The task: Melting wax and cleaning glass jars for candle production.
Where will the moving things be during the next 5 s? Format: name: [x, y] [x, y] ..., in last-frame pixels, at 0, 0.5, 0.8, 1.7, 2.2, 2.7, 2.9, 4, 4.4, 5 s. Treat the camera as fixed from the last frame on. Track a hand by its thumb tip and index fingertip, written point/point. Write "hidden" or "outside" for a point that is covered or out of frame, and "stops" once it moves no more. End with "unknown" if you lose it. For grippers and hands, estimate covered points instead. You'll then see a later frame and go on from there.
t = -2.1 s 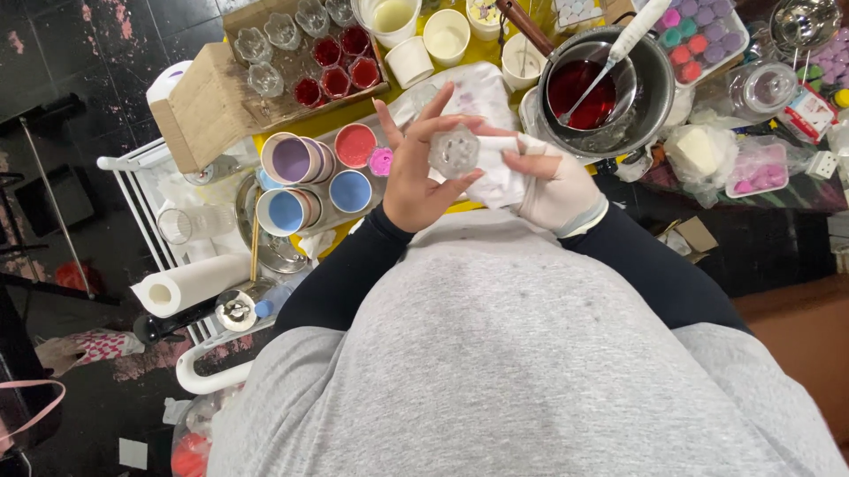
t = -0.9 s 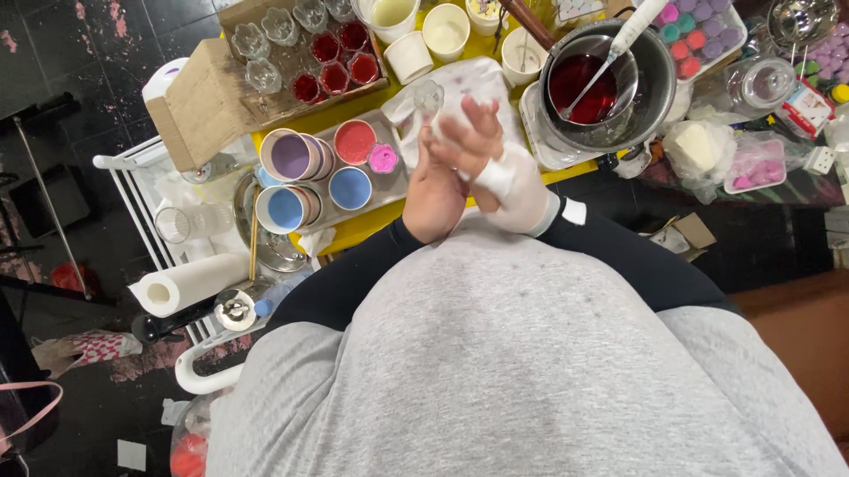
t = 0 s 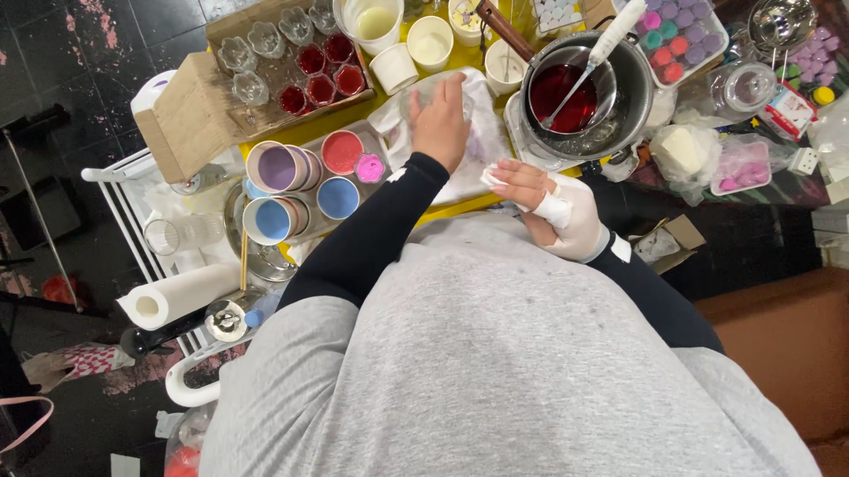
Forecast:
small scalloped clear glass jar: [251, 90] [251, 90] [251, 90] [251, 90] [251, 90] [258, 99] [256, 99] [389, 186] [446, 206] [469, 231]
folded white paper towel: [494, 178] [497, 181] [482, 189] [479, 191] [477, 192] [477, 189] [477, 187] [497, 137] [472, 141] [487, 177]
left hand: [467, 124]/[459, 79] [455, 114]/[429, 70] [293, 98]/[257, 79] [282, 97]/[215, 64] [285, 113]/[242, 70] [289, 111]/[234, 70] [278, 102]/[225, 65] [431, 173]/[391, 116] [479, 201]/[446, 142] [495, 224]/[462, 135]
right hand: [524, 204]/[498, 188] [522, 191]/[496, 180] [510, 193]/[481, 185] [503, 194]/[478, 182] [498, 192]/[476, 181] [498, 191]/[477, 178] [499, 190]/[476, 176] [514, 149]/[510, 120] [490, 162]/[472, 135] [494, 207]/[487, 168]

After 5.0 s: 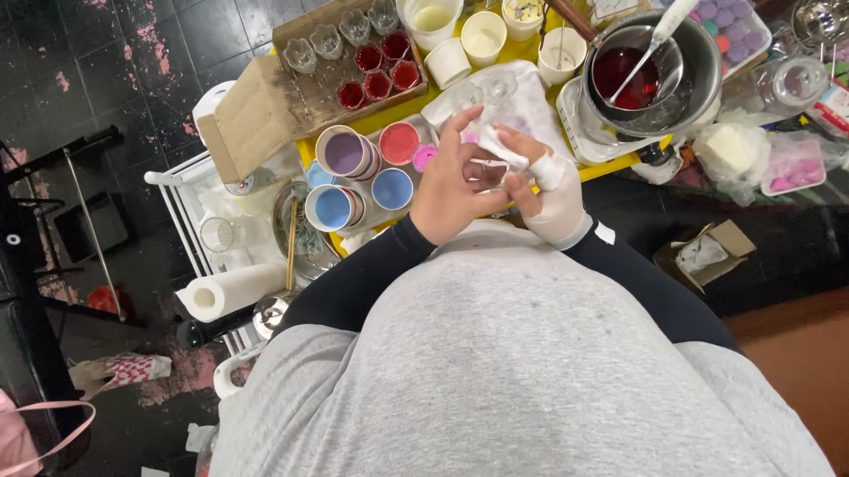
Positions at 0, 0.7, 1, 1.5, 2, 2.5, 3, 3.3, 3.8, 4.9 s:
small scalloped clear glass jar: [486, 174] [500, 209] [498, 207] [463, 163] [433, 126] [434, 120] [415, 125] [451, 123] [421, 122] [435, 131]
folded white paper towel: [501, 147] [500, 187] [509, 177] [458, 135] [452, 171] [448, 112] [491, 103] [485, 97] [511, 104] [486, 131]
left hand: [509, 194]/[477, 110] [521, 235]/[499, 147] [524, 223]/[510, 157] [437, 135]/[451, 104] [383, 117]/[416, 73] [405, 114]/[411, 62] [440, 159]/[368, 68] [485, 147]/[417, 79] [467, 139]/[368, 73] [454, 152]/[437, 91]
right hand: [508, 176]/[501, 139] [524, 177]/[483, 182] [506, 184]/[483, 174] [475, 159]/[451, 133] [476, 177]/[449, 174] [461, 154]/[430, 136] [506, 117]/[491, 90] [495, 125]/[478, 77] [529, 101]/[519, 50] [508, 112]/[478, 84]

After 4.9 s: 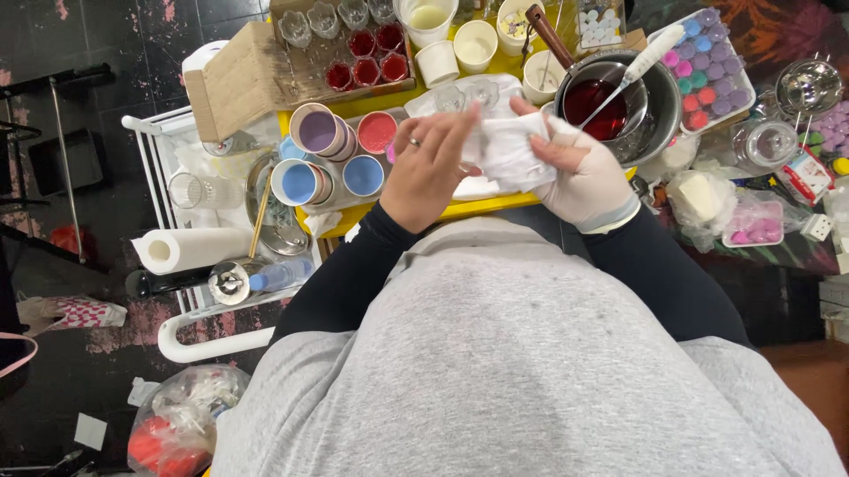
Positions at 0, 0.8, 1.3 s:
small scalloped clear glass jar: [462, 143] [466, 145] [478, 154]
folded white paper towel: [513, 151] [485, 151] [513, 151]
left hand: [477, 167]/[472, 104] [441, 142]/[445, 99] [498, 186]/[451, 107]
right hand: [540, 137]/[513, 102] [501, 189]/[465, 172] [526, 166]/[522, 115]

